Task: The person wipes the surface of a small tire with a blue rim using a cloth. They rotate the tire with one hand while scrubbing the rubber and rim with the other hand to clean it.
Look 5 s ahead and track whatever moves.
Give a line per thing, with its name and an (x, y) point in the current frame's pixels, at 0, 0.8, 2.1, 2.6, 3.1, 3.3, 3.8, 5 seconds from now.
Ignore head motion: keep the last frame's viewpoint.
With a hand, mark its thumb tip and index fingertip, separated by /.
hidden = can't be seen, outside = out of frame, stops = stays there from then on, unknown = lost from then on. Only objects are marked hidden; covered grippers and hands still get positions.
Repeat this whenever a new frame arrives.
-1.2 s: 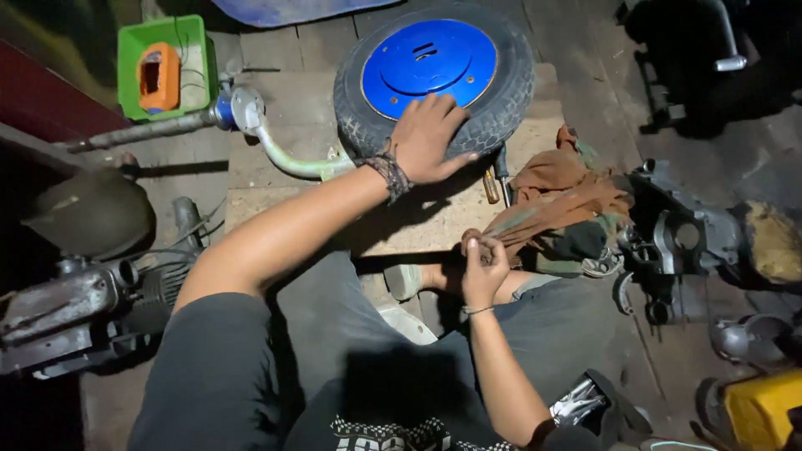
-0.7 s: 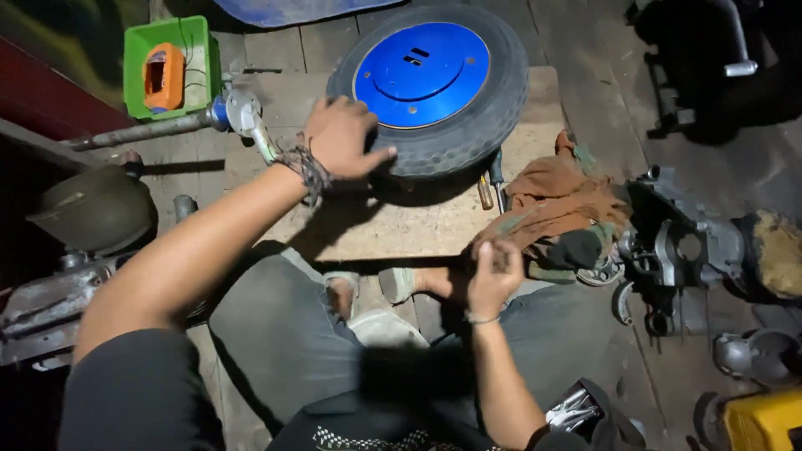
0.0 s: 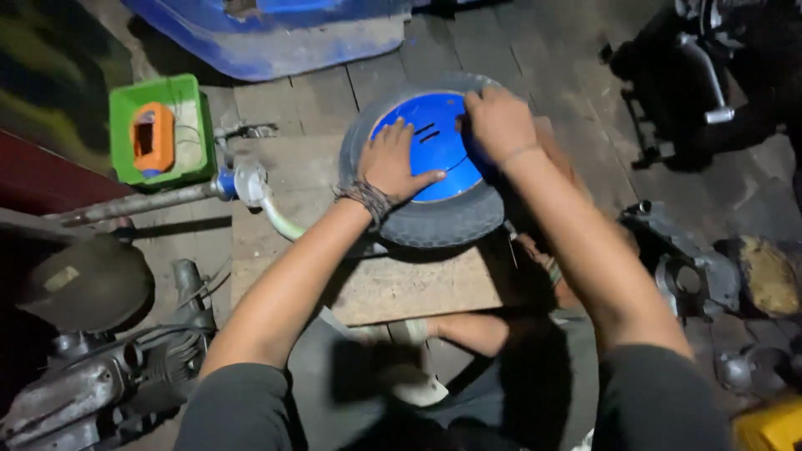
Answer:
brown and green cloth: (536, 225) (563, 228) (544, 254) (529, 262) (532, 254) (551, 244) stops
left hand: (446, 173)/(410, 124) (415, 175)/(403, 113) (419, 169)/(410, 109) (406, 158)/(386, 94) (405, 156)/(381, 94) (405, 148)/(378, 95) (455, 126)/(430, 121) (491, 159)/(448, 100)
right hand: (469, 106)/(474, 108) (510, 89)/(534, 86) (460, 109)/(489, 113) (432, 126)/(426, 120) (409, 127)/(419, 120) (494, 92)/(521, 85) (489, 111)/(508, 114) (495, 110)/(517, 111)

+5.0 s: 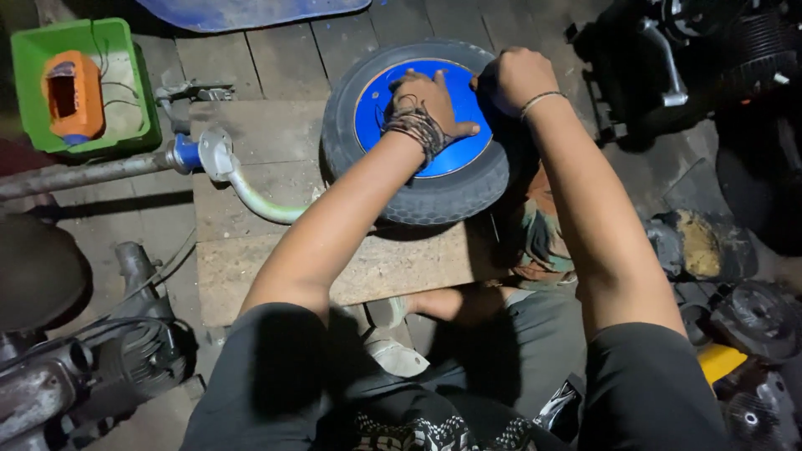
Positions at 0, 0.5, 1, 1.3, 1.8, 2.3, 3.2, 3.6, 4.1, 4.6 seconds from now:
small tire with blue rim: (421, 128) (425, 134) (427, 129) (429, 130) (434, 126) (424, 127) (436, 118) (438, 118) (432, 120) (429, 121)
brown and green cloth: (536, 215) (542, 219) (550, 212) (546, 209) (550, 211) (539, 213) (559, 211) (558, 213) (557, 205) (527, 210)
left hand: (479, 130)/(437, 64) (485, 122)/(425, 102) (480, 116)/(441, 88) (479, 134)/(463, 77) (456, 88)/(451, 67) (457, 98)/(426, 97) (401, 125)/(379, 51) (443, 108)/(420, 63) (479, 93)/(459, 53) (439, 150)/(422, 116)
right hand: (482, 79)/(503, 81) (498, 72)/(502, 85) (505, 77)/(508, 91) (505, 75)/(508, 85) (518, 88)/(517, 76) (508, 78)/(509, 81) (536, 105)/(554, 87) (550, 108)/(562, 100) (577, 82)/(585, 69) (477, 95)/(474, 91)

